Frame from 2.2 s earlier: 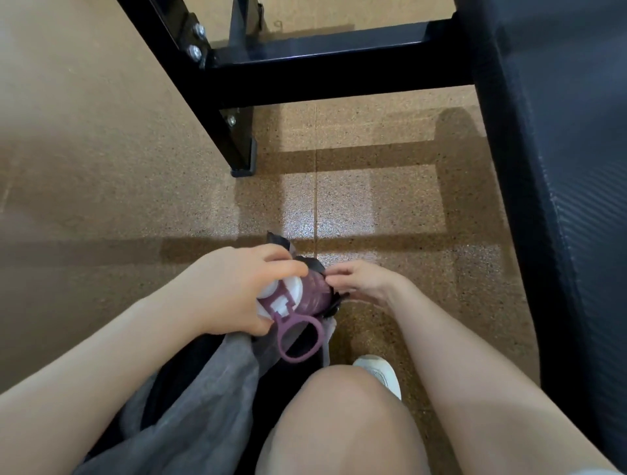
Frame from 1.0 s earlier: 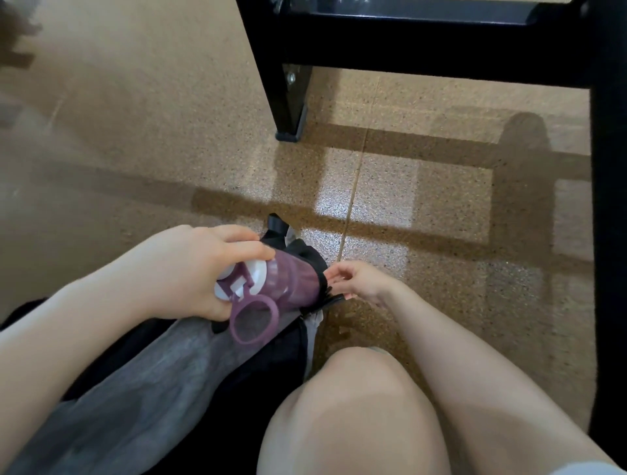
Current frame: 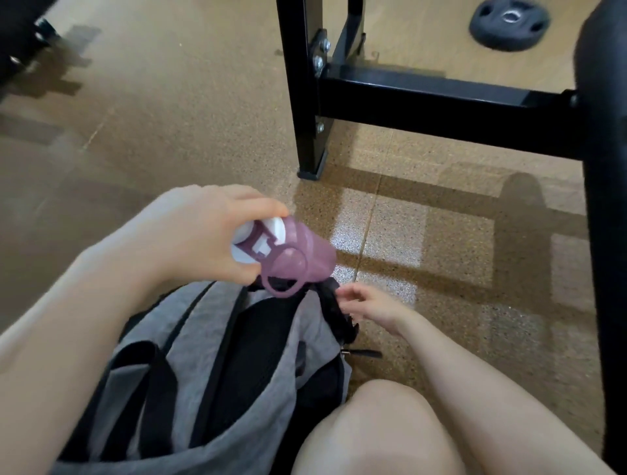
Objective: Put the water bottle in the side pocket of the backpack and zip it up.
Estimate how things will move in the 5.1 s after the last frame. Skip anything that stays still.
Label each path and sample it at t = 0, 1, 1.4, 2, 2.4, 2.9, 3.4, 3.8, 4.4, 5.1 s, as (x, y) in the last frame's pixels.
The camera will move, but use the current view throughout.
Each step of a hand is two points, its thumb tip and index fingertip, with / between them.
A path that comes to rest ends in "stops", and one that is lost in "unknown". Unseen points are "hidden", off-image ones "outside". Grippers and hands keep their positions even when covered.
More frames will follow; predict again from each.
purple water bottle with white cap: (290, 249) (301, 264) (301, 265) (308, 299) (326, 319) (326, 299) (317, 302) (318, 302) (320, 289) (329, 296)
gray and black backpack: (220, 377) (219, 386) (222, 387) (220, 390) (222, 391) (202, 371) (206, 375) (207, 376) (209, 364) (220, 369)
left hand: (265, 272)/(291, 217) (281, 290)/(291, 237) (285, 290)/(293, 238) (289, 336)/(318, 286) (266, 377)/(302, 310) (317, 320)/(331, 260) (275, 369)/(297, 302) (272, 369)/(299, 301) (291, 345)/(316, 301) (299, 302)/(289, 296)
right hand: (338, 307)/(334, 294) (335, 327)/(341, 302) (330, 310)/(334, 308) (350, 294)/(341, 289) (355, 296)/(344, 286) (356, 288)/(343, 269) (343, 285)/(339, 285) (344, 285)/(342, 287) (348, 273)/(343, 273) (316, 323)/(335, 270)

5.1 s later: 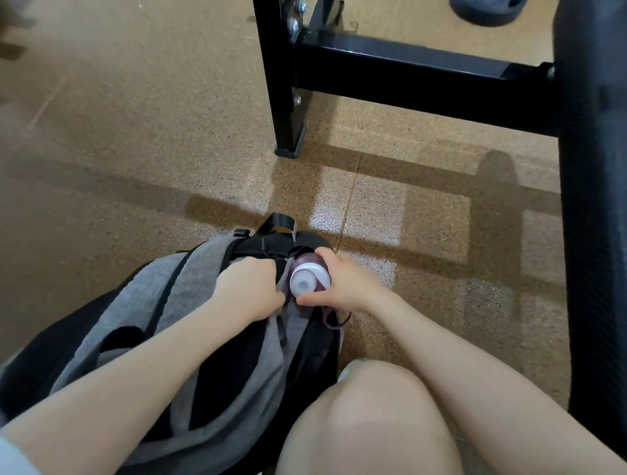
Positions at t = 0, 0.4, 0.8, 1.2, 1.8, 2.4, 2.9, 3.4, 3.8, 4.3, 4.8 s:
purple water bottle with white cap: (310, 275) (318, 243) (303, 162) (293, 165) (283, 144) hidden hidden hidden hidden hidden hidden
gray and black backpack: (196, 353) (239, 343) (303, 295) (300, 288) (349, 278) (329, 285) (300, 279) (290, 285) (315, 300) (372, 328) (360, 332)
left hand: (279, 281)/(267, 275) (285, 229)/(274, 238) (280, 171)/(277, 172) (271, 182)/(274, 188) (247, 201)/(253, 207) (400, 314)/(406, 262) (317, 284)/(358, 270) (319, 318)/(307, 282) (405, 261)/(385, 241) (488, 251)/(485, 214) (503, 266)/(494, 225)
right hand: (296, 303)/(315, 249) (311, 242)/(349, 196) (368, 293)/(392, 270) (381, 294)/(384, 308) (361, 187)/(349, 195) (442, 275)/(434, 271) (391, 327)/(388, 307) (409, 313)/(415, 330) (474, 251)/(478, 297) (564, 228)/(566, 266) (485, 248)/(512, 284)

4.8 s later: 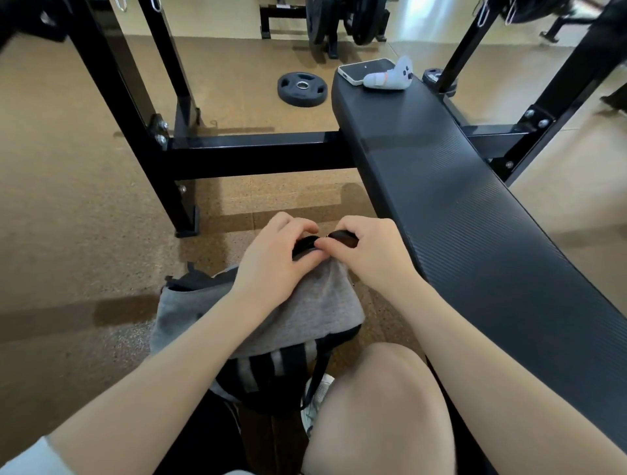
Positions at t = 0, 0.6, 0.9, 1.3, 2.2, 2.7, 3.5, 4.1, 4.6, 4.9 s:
purple water bottle with white cap: hidden hidden hidden hidden hidden hidden hidden (186, 309) (140, 263) hidden
gray and black backpack: (269, 318) (267, 324) (262, 322) (258, 302) (261, 292) (254, 302) (287, 311) (264, 313) (243, 287) (198, 289)
left hand: (327, 245)/(318, 226) (315, 243)/(320, 237) (290, 247)/(293, 244) (226, 240)/(235, 235) (202, 266)/(201, 276) (201, 250)/(203, 267) (218, 271)/(214, 282) (202, 258)/(204, 244) (233, 269)/(212, 235) (250, 278)/(206, 243)
right hand: (314, 239)/(334, 252) (324, 247)/(313, 243) (316, 250)/(313, 250) (261, 244)/(248, 221) (275, 231)/(277, 225) (210, 254)/(222, 244) (274, 262)/(278, 260) (259, 269)/(266, 248) (241, 192)/(242, 207) (236, 201)/(241, 205)

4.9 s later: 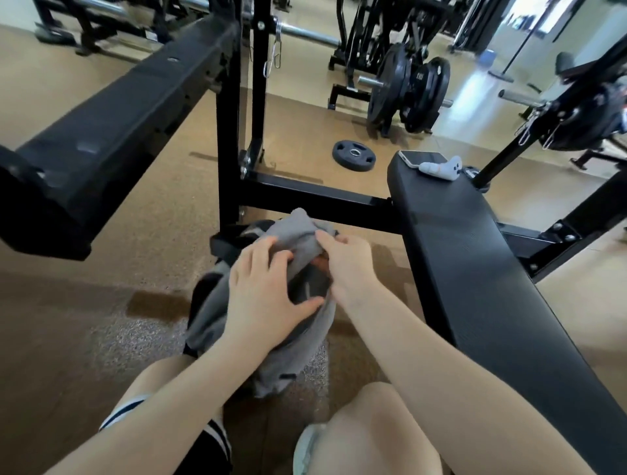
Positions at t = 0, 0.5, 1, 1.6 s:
gray and black backpack: (269, 299) (277, 303) (295, 276) (324, 218)
left hand: (316, 301)/(288, 263) (272, 269)/(269, 263) (261, 241)/(257, 240) (292, 173)/(288, 163)
right hand: (319, 237)/(318, 241) (324, 265)/(331, 237) (344, 216)/(350, 218) (362, 183)/(360, 175)

